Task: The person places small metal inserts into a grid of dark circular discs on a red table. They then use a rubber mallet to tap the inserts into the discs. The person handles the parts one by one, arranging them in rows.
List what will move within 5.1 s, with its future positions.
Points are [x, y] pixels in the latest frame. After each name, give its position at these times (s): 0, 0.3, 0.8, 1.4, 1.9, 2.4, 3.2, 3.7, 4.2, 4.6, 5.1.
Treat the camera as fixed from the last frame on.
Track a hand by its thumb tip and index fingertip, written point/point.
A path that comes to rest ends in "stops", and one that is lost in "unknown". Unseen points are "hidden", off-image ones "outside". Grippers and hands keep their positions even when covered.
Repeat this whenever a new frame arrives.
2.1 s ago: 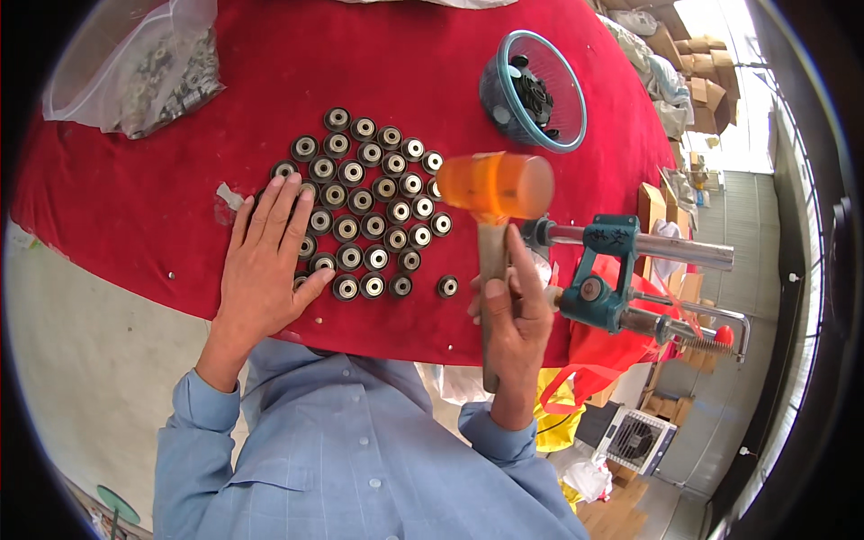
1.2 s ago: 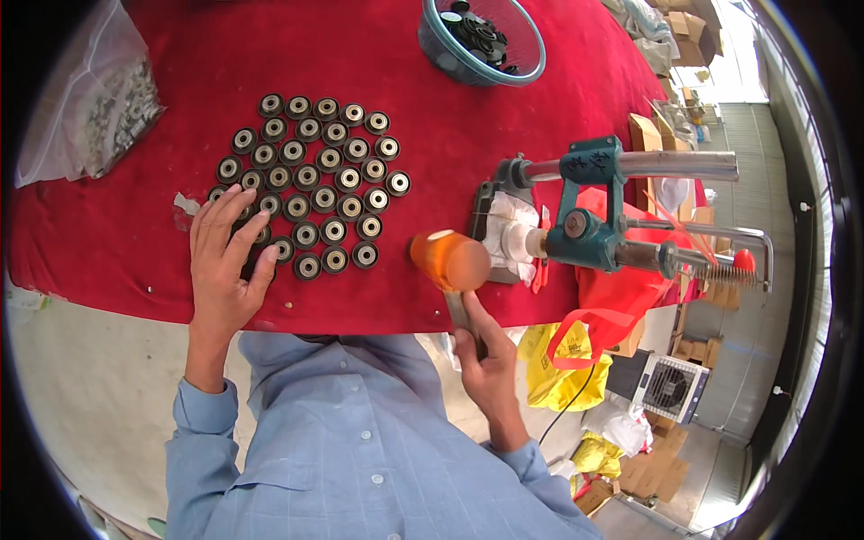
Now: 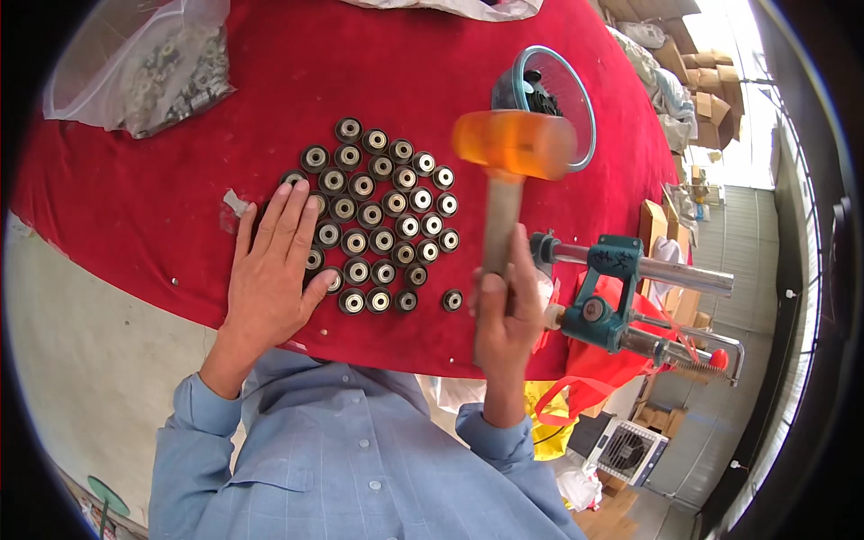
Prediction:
orange rubber mallet with wooden handle: [509, 173] [490, 174] [487, 153] [441, 158] [428, 97] [389, 156] [433, 209] [465, 230] [497, 280] [481, 304] [455, 315]
right hand: [480, 279]/[503, 231] [485, 277]/[504, 228] [476, 263]/[502, 215] [457, 267]/[471, 216] [436, 231]/[448, 174] [422, 260]/[429, 209] [449, 309]/[460, 263] [467, 330]/[484, 288] [486, 368]/[505, 331] [475, 388]/[489, 352] [452, 392]/[465, 354]

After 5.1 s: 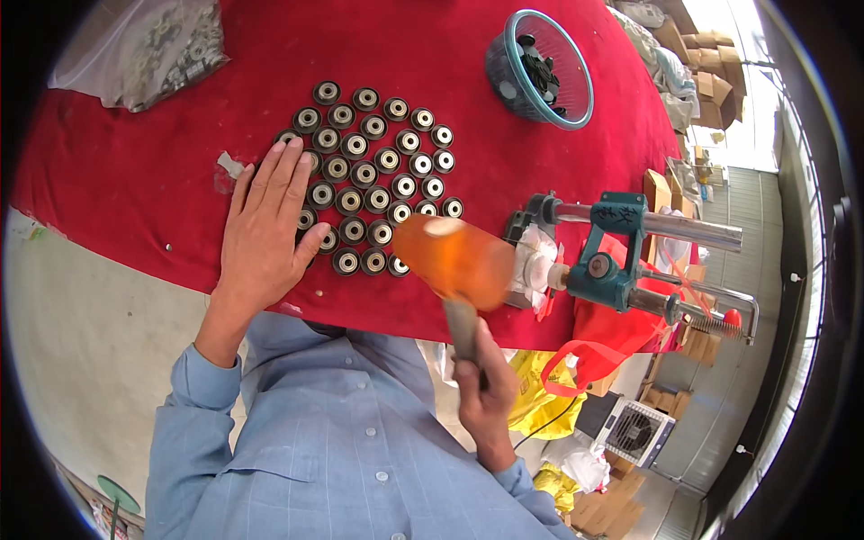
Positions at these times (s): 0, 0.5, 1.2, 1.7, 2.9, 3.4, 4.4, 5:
orange rubber mallet with wooden handle: [456, 277] [409, 288] [421, 216] [437, 173] [438, 114] [396, 126] [358, 122] [378, 171]
right hand: [455, 359]/[468, 316] [439, 368]/[444, 327] [440, 307]/[450, 261] [454, 272]/[468, 225] [458, 220]/[472, 170] [427, 237]/[434, 180] [406, 235]/[407, 172] [422, 267]/[427, 216]

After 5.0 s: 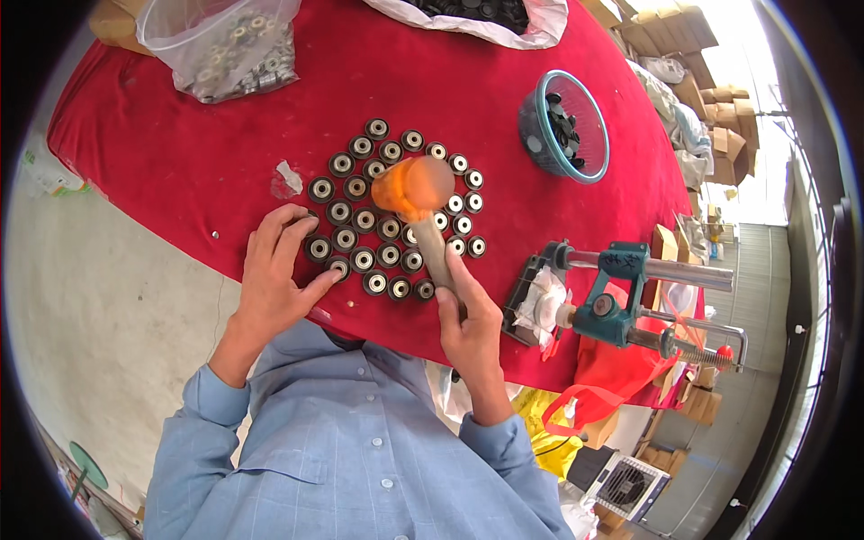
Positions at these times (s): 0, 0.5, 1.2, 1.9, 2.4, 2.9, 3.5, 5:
orange rubber mallet with wooden handle: [417, 204] [452, 210] [449, 242] [454, 310] [441, 307] [446, 305] [425, 273] [425, 188]
right hand: [445, 294]/[455, 248] [468, 307]/[482, 263] [464, 329]/[479, 288] [471, 383]/[486, 346] [463, 382]/[473, 344] [456, 382]/[470, 340] [444, 356]/[459, 311] [445, 283]/[458, 234]

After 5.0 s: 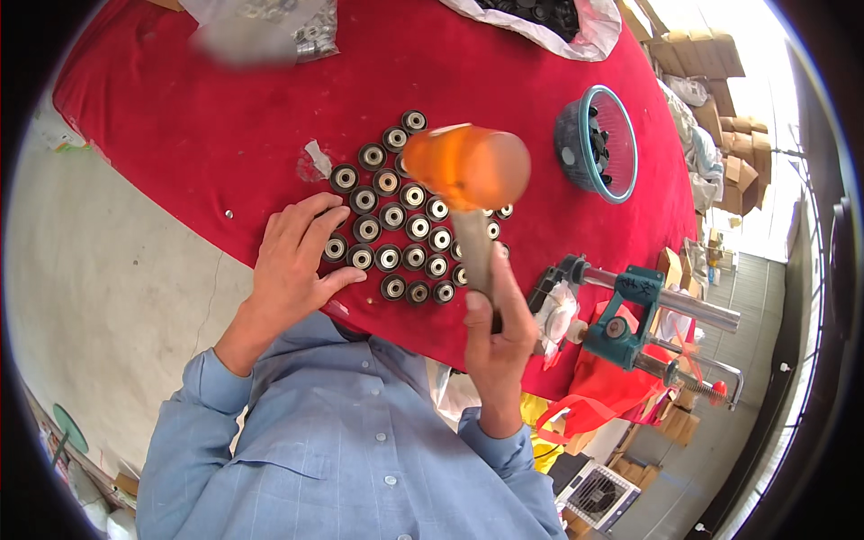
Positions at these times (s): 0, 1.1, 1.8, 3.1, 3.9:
orange rubber mallet with wooden handle: [466, 190] [385, 182] [414, 257] [404, 202] [360, 222]
left hand: [357, 278]/[343, 212] [341, 274]/[328, 211] [332, 261]/[326, 207] [285, 245]/[290, 183] [325, 264]/[304, 184]
right hand: [472, 291]/[495, 244] [428, 281]/[438, 227] [444, 347]/[455, 306] [432, 305]/[450, 257] [408, 315]/[412, 267]

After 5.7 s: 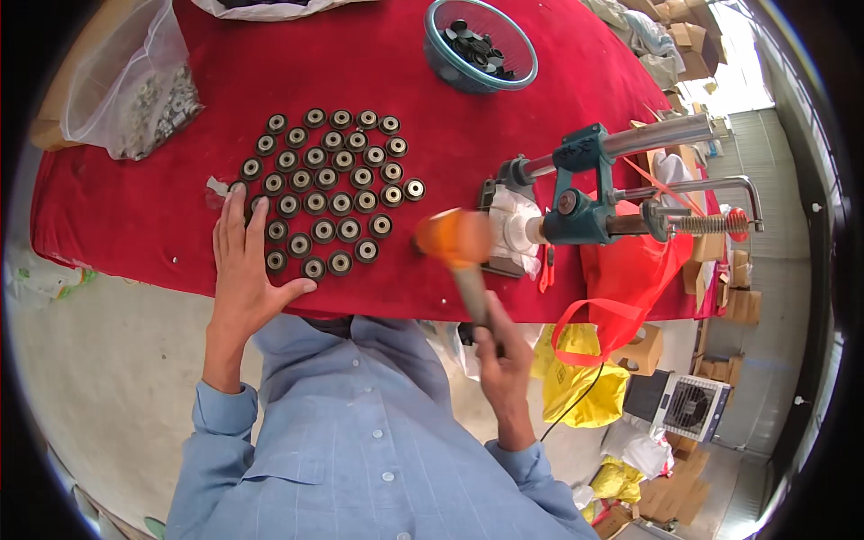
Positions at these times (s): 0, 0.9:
orange rubber mallet with wooden handle: [459, 252] [190, 170]
left hand: [304, 283]/[263, 196] [244, 231]/[232, 203]
right hand: [478, 332]/[489, 293] [276, 228]/[247, 186]

